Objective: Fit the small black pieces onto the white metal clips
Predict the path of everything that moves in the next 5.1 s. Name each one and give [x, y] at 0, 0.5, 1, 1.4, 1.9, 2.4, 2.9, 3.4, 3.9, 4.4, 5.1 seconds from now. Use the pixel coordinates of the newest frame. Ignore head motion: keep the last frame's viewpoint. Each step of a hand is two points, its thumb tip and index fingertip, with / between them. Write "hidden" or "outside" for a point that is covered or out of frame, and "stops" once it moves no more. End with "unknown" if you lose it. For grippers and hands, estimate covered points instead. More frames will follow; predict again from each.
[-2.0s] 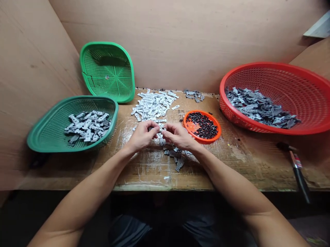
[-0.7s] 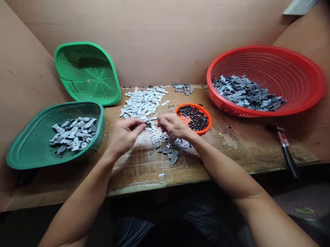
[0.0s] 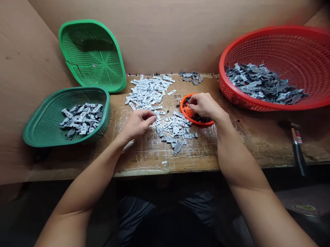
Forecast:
grey metal clip plate: hidden hidden hidden [164, 123] [159, 122] [158, 121] [157, 120] [156, 120] [159, 124] [158, 125] [148, 114]
left hand: [159, 118]/[157, 121] [164, 114]/[158, 115] [169, 125]/[156, 128] [162, 126]/[159, 127] [162, 117]/[154, 119] [161, 117]/[154, 118] [157, 115]/[152, 116] [157, 116]/[152, 117] [159, 117]/[154, 119] [162, 120]/[155, 121] [148, 110]/[141, 111]
right hand: [189, 107]/[189, 110] [160, 115]/[159, 118] [163, 113]/[166, 113] [169, 122]/[170, 121] [161, 129]/[166, 129] [184, 106]/[184, 108] [192, 105]/[189, 107] [196, 104]/[192, 106] [159, 121]/[168, 112] [155, 122]/[162, 115] [161, 118]/[164, 123]

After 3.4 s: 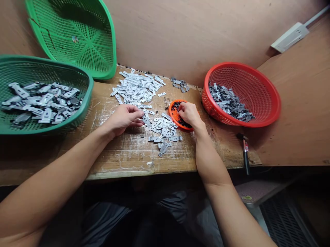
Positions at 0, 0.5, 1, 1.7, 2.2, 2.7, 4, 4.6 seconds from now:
grey metal clip plate: [146, 119] [148, 123] [148, 125] [137, 112] [137, 112] [140, 117] [143, 116] [147, 115]
white metal clip: hidden hidden hidden hidden [148, 109] [142, 115] [144, 115] [147, 114]
left hand: [148, 115]/[142, 116] [149, 117]/[143, 118] [153, 120]/[145, 120] [138, 108]/[130, 107] [138, 108]/[131, 108] [141, 112]/[136, 111] [149, 113]/[143, 117] [148, 117]/[146, 119]
right hand: [182, 111]/[178, 112] [150, 121]/[159, 113] [145, 121]/[152, 115] [148, 118]/[151, 123] [150, 112]/[151, 114] [140, 116]/[147, 117] [139, 117]/[149, 122] [145, 116]/[149, 121]

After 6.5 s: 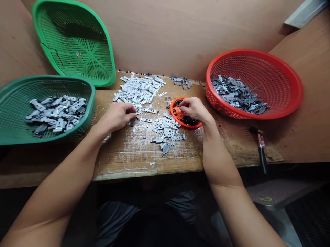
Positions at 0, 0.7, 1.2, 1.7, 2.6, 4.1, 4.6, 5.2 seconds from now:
grey metal clip plate: [133, 121] [144, 119] [144, 119] [141, 116] [146, 124] [136, 114] [136, 114] [139, 116]
white metal clip: hidden hidden hidden hidden hidden hidden [160, 115] [141, 115]
left hand: [138, 115]/[136, 115] [145, 113]/[139, 113] [143, 112]/[138, 113] [141, 111]/[135, 111] [149, 117]/[143, 119] [138, 109]/[131, 110] [137, 109]/[130, 110] [139, 110]/[134, 112]
right hand: [180, 108]/[178, 110] [147, 121]/[148, 122] [164, 107]/[163, 110] [178, 114]/[178, 115] [142, 119]/[155, 126] [152, 114]/[149, 113] [163, 115]/[161, 118] [143, 116]/[149, 115]

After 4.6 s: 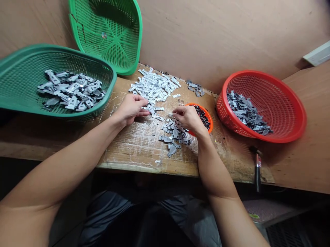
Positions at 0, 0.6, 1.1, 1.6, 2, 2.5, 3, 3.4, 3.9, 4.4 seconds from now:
grey metal clip plate: [151, 108] [153, 111] [154, 113] [156, 113] [158, 115] [159, 113] [163, 113] [108, 72] hidden hidden
white metal clip: [171, 115] [156, 110] [155, 110] [156, 111] [158, 114] [160, 112] [164, 112] hidden hidden hidden
left hand: [152, 104]/[146, 102] [154, 105]/[149, 106] [155, 105]/[150, 106] [158, 106]/[152, 107] [161, 115]/[159, 111] [164, 114]/[160, 114] [162, 116]/[162, 115] [146, 102]/[149, 98] unknown
right hand: [175, 115]/[172, 118] [159, 112]/[164, 112] [157, 111]/[163, 112] [155, 113]/[160, 118] [156, 114]/[160, 119] [158, 114]/[162, 121] [164, 115]/[164, 111] [187, 110]/[185, 112] [190, 113]/[187, 113] [192, 108]/[192, 109]

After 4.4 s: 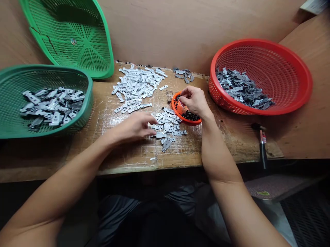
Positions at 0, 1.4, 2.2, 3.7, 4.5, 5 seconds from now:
grey metal clip plate: hidden [144, 109] [141, 106] [146, 118] stops
left hand: [154, 130]/[155, 127] [143, 104]/[136, 110] [140, 103]/[134, 106] [146, 112]/[141, 114] [147, 113]/[142, 115] [148, 113]/[142, 114]
right hand: [180, 99]/[180, 100] [147, 109]/[152, 112] [180, 98]/[180, 100] [148, 116]/[152, 115] [142, 112]/[149, 114] [142, 112]/[148, 114]

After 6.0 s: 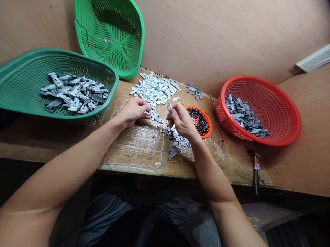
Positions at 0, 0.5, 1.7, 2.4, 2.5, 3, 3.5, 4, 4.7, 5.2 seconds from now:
grey metal clip plate: [153, 114] [155, 116] [158, 117] [162, 116] [161, 117] [162, 118] [162, 114] hidden hidden hidden
white metal clip: [170, 108] [157, 114] [158, 116] [162, 116] [161, 116] [162, 118] [162, 113] hidden hidden hidden
left hand: [154, 110]/[149, 109] [157, 110]/[151, 110] [161, 113]/[152, 111] [166, 115]/[159, 116] [166, 117]/[159, 119] [161, 121]/[159, 125] [163, 116]/[160, 120] [169, 133]/[177, 123] [166, 136]/[169, 135] [178, 119]/[173, 121]
right hand: [166, 110]/[169, 114] [158, 114]/[165, 113] [155, 115]/[161, 117] [159, 119]/[162, 122] [161, 120]/[163, 124] [159, 118]/[166, 126] [163, 112]/[166, 120] [187, 117]/[186, 116] [190, 118]/[188, 118] [174, 118]/[175, 121]

